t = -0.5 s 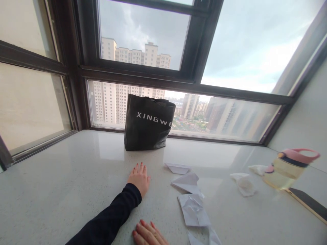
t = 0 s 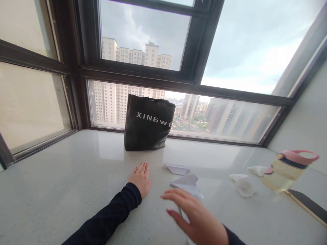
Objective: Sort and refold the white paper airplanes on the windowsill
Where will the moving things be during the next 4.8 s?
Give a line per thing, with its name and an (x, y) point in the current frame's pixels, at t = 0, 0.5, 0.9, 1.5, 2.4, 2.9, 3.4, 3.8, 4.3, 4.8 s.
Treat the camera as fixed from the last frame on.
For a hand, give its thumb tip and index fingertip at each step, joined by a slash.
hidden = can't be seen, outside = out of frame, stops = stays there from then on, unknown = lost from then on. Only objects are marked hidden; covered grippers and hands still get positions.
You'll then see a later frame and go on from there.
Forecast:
bunch of white paper airplanes: hidden hidden (162, 194) (152, 196) (147, 205) (157, 203) (150, 201) (152, 199) (148, 205) (153, 197)
left hand: (152, 181)/(149, 168) outside/(213, 241) (154, 185)/(159, 180) (142, 185)/(138, 173) (117, 163)/(125, 161) (139, 209)/(132, 187) (147, 190)/(142, 171) (136, 191)/(145, 171) (131, 211)/(129, 192) (152, 201)/(150, 178)
right hand: (169, 212)/(160, 201) (181, 178)/(180, 171) (174, 184)/(168, 178) (177, 173)/(176, 168) (164, 190)/(156, 184) (172, 184)/(174, 170) (152, 184)/(152, 173) (177, 187)/(179, 161) (181, 235)/(169, 202) (165, 201)/(151, 177)

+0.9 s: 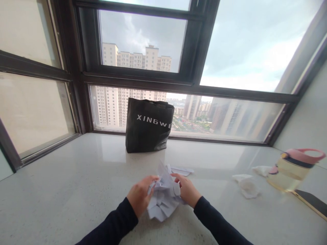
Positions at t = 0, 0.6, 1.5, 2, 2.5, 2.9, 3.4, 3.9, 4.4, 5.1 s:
long narrow folded white paper: (181, 171) (174, 171) hidden hidden hidden hidden hidden hidden hidden hidden
bunch of white paper airplanes: (163, 195) (153, 197) (147, 206) (158, 204) (151, 202) (152, 200) (149, 206) (153, 198) (149, 192) (144, 190)
left hand: (154, 187)/(160, 181) (143, 187)/(139, 174) (118, 165)/(125, 163) (140, 210)/(133, 188) (148, 191)/(142, 172) (136, 192)/(145, 173) (132, 212)/(131, 193) (152, 202)/(150, 179) (131, 175)/(131, 166) (164, 214)/(161, 193)
right hand: (175, 186)/(169, 179) (178, 174)/(177, 170) (164, 191)/(155, 185) (173, 186)/(175, 172) (152, 186)/(153, 174) (177, 188)/(178, 162) (181, 236)/(170, 203) (165, 202)/(151, 179) (165, 203)/(165, 180) (165, 192)/(152, 176)

